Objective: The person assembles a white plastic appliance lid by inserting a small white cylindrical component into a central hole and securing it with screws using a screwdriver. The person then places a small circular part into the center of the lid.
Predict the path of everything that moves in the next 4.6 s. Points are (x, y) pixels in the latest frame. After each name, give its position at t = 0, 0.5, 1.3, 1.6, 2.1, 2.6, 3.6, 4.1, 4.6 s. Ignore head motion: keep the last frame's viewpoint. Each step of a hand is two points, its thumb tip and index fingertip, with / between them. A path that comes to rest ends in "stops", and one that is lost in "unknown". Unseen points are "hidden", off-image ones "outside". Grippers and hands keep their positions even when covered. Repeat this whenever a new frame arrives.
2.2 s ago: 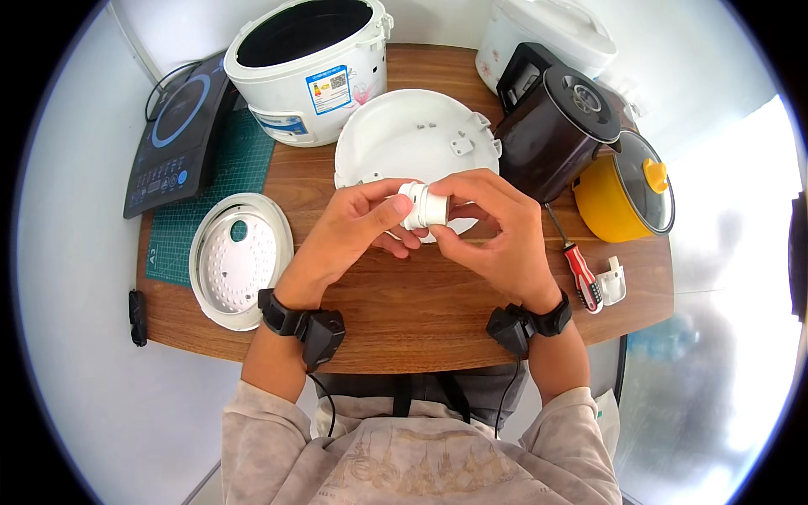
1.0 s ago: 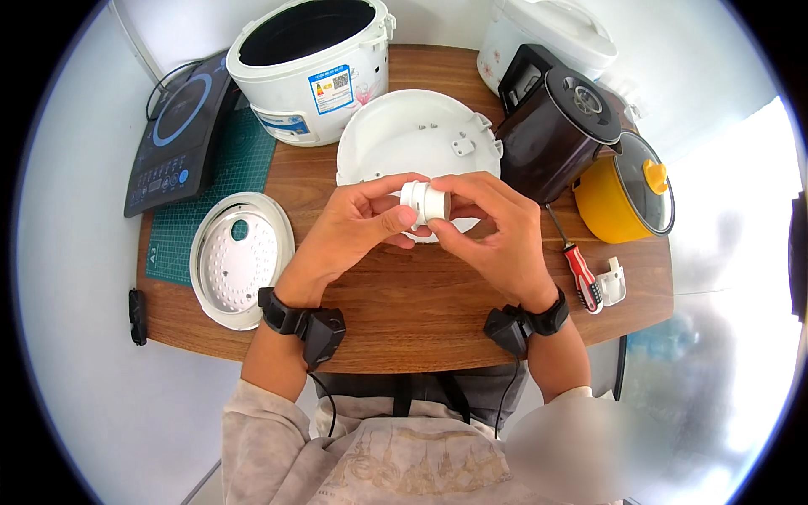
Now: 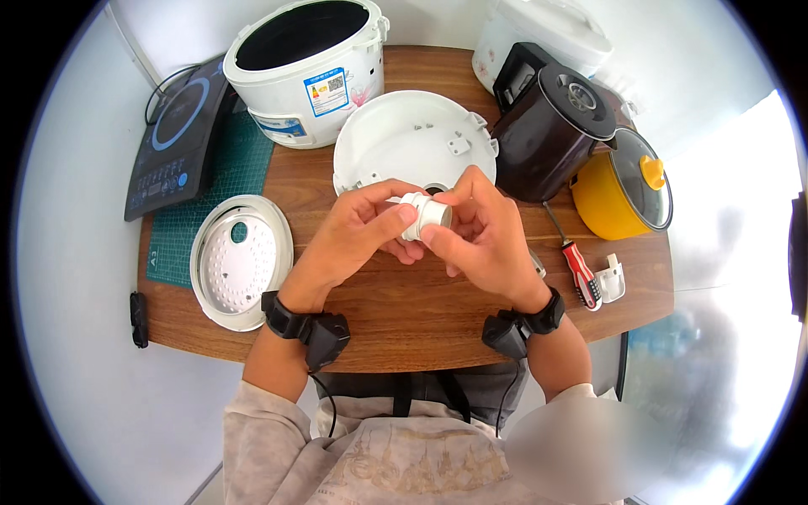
small white cylindrical steam valve: (424, 217) (421, 221) (415, 220) (416, 220) (413, 210) (413, 216) (415, 235) (422, 232) (419, 219)
left hand: (410, 202)/(429, 200) (401, 190)/(417, 221) (395, 184)/(427, 215) (396, 187)/(424, 217) (389, 181)/(418, 210) (391, 185)/(420, 211) (398, 199)/(423, 226) (397, 194)/(421, 226) (390, 189)/(419, 207)
right hand: (422, 229)/(444, 209) (416, 227)/(439, 214) (421, 210)/(440, 220) (420, 211)/(438, 221) (417, 229)/(419, 191) (430, 234)/(420, 195) (412, 258)/(421, 226) (425, 242)/(449, 229) (425, 234)/(443, 214)

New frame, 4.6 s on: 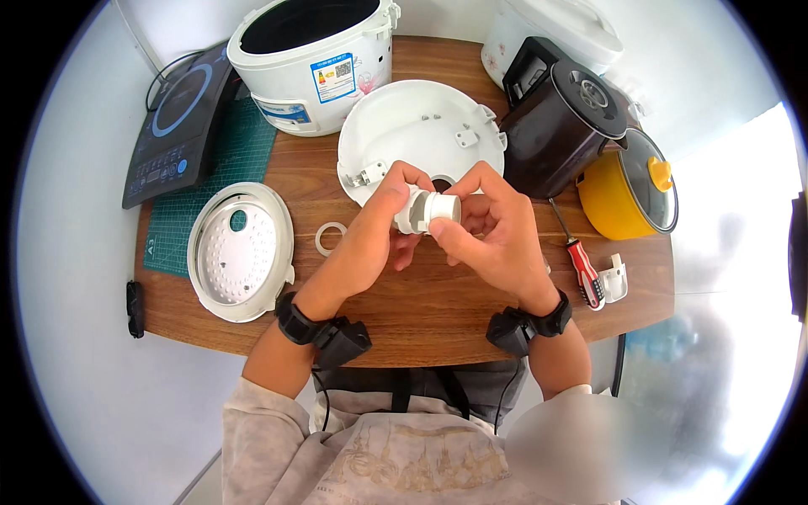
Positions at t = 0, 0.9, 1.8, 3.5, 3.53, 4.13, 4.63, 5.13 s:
small white cylindrical steam valve: (427, 211) (418, 204) (420, 202) (415, 202) (416, 205) (422, 220) (418, 229) (419, 208)
left hand: (397, 178)/(426, 198) (390, 172)/(420, 185) (395, 175)/(422, 183) (392, 181)/(417, 182) (393, 181)/(418, 184) (400, 181)/(422, 210) (402, 195)/(423, 218) (395, 172)/(421, 199)
right hand: (432, 226)/(452, 207) (417, 223)/(433, 191) (420, 213)/(438, 205) (421, 228)/(427, 186) (421, 229)/(427, 187) (413, 241)/(435, 213) (412, 252)/(434, 231) (439, 220)/(455, 186)

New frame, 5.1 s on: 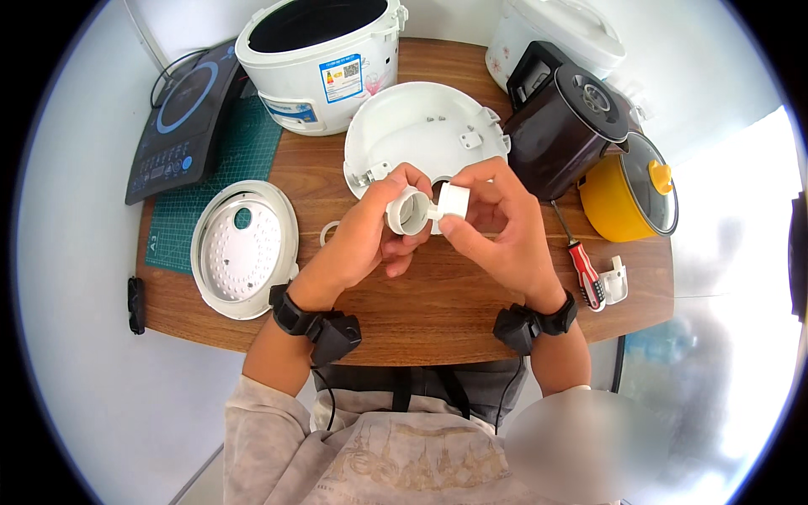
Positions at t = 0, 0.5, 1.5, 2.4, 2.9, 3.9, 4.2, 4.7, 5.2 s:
left hand: (401, 173)/(425, 199) (396, 166)/(423, 181) (403, 183)/(426, 184) (394, 175)/(418, 175) (397, 179)/(417, 178) (398, 178)/(422, 186) (398, 177)/(420, 183) (400, 187)/(421, 176) (402, 183)/(425, 181)
right hand: (444, 220)/(460, 186) (438, 216)/(447, 190) (426, 215)/(441, 188) (425, 221)/(435, 182) (427, 217)/(434, 179) (425, 220)/(439, 185) (424, 222)/(437, 185) (426, 218)/(443, 180) (424, 212)/(446, 184)

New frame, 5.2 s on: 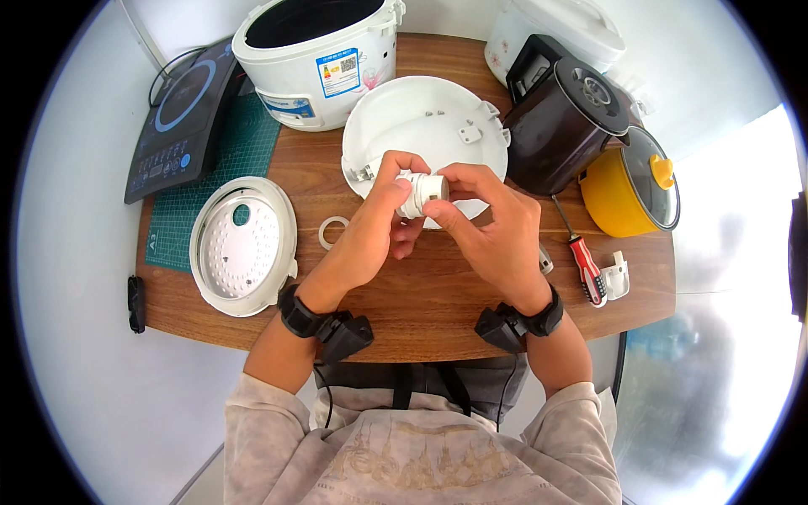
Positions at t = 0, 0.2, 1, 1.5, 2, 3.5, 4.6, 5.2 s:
small white cylindrical steam valve: (422, 194) (422, 196) (426, 200) (426, 199) (424, 197) (429, 189) (437, 191) (439, 193)
left hand: (401, 177)/(424, 176) (403, 177)/(427, 179) (411, 188)/(433, 186) (409, 184)/(430, 180) (408, 184)/(429, 180) (409, 169)/(432, 167) (421, 193)/(440, 169) (421, 186)/(445, 169)
right hand: (423, 206)/(445, 178) (422, 208)/(446, 185) (422, 204)/(453, 202) (428, 204)/(451, 201) (423, 208)/(450, 195) (439, 211)/(446, 176) (445, 212)/(454, 177) (442, 212)/(460, 187)

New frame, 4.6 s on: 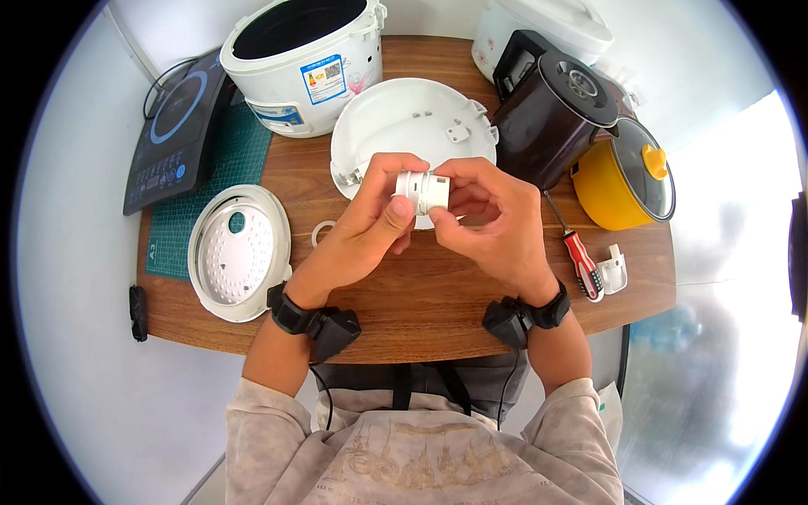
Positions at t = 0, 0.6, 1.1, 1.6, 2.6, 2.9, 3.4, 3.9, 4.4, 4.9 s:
small white cylindrical steam valve: (423, 192) (426, 193) (423, 193) (422, 193) (415, 198) (414, 202) (421, 210) (391, 227) (336, 320) (338, 302)
left hand: (406, 194)/(426, 170) (405, 188)/(431, 169) (397, 182)/(431, 170) (392, 178)/(428, 169) (385, 174)/(425, 178) (388, 173)/(427, 183) (400, 185)/(427, 197) (389, 224)/(398, 198) (348, 329)/(329, 304) (360, 308)/(343, 267)
right hand: (432, 212)/(439, 177) (429, 212)/(446, 186) (433, 214)/(439, 178) (439, 216)/(435, 176) (439, 215)/(423, 188) (426, 225)/(423, 190) (423, 230)/(436, 200) (404, 247)/(406, 206) (393, 269)/(386, 245) (470, 267)/(469, 246)

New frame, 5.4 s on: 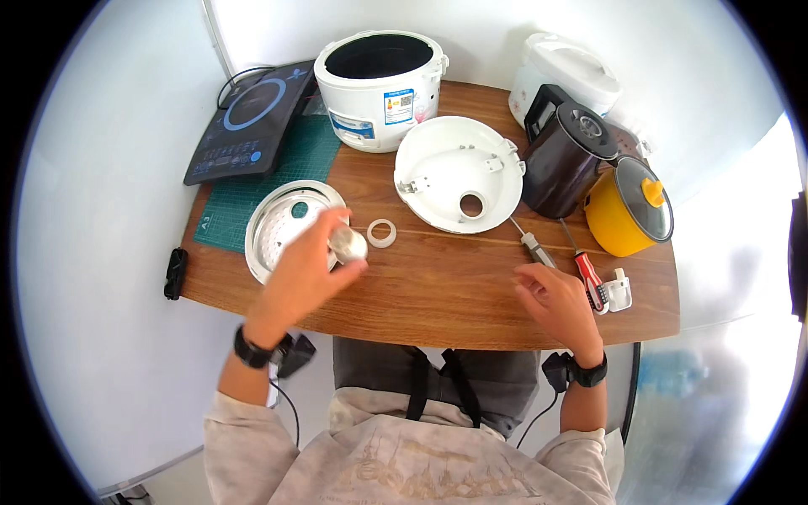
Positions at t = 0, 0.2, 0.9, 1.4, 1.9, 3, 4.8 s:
small white cylindrical steam valve: (347, 245) (311, 178) (314, 161) stops
white plastic rice cooker lid: (458, 175) (458, 175) (458, 175) (458, 175) (453, 175) (448, 247) (460, 277)
left hand: (360, 266)/(348, 220) (322, 189)/(309, 149) (317, 170)/(309, 141) (401, 206)/(386, 182) (435, 242)/(444, 230) (451, 331)/(468, 313) (416, 233)/(418, 199)
right hand: (520, 289)/(521, 273) (528, 294)/(529, 278) (544, 311)/(546, 300) (552, 275)/(560, 264) (538, 274)/(553, 262) (570, 282)/(582, 271) (531, 288)/(533, 272)

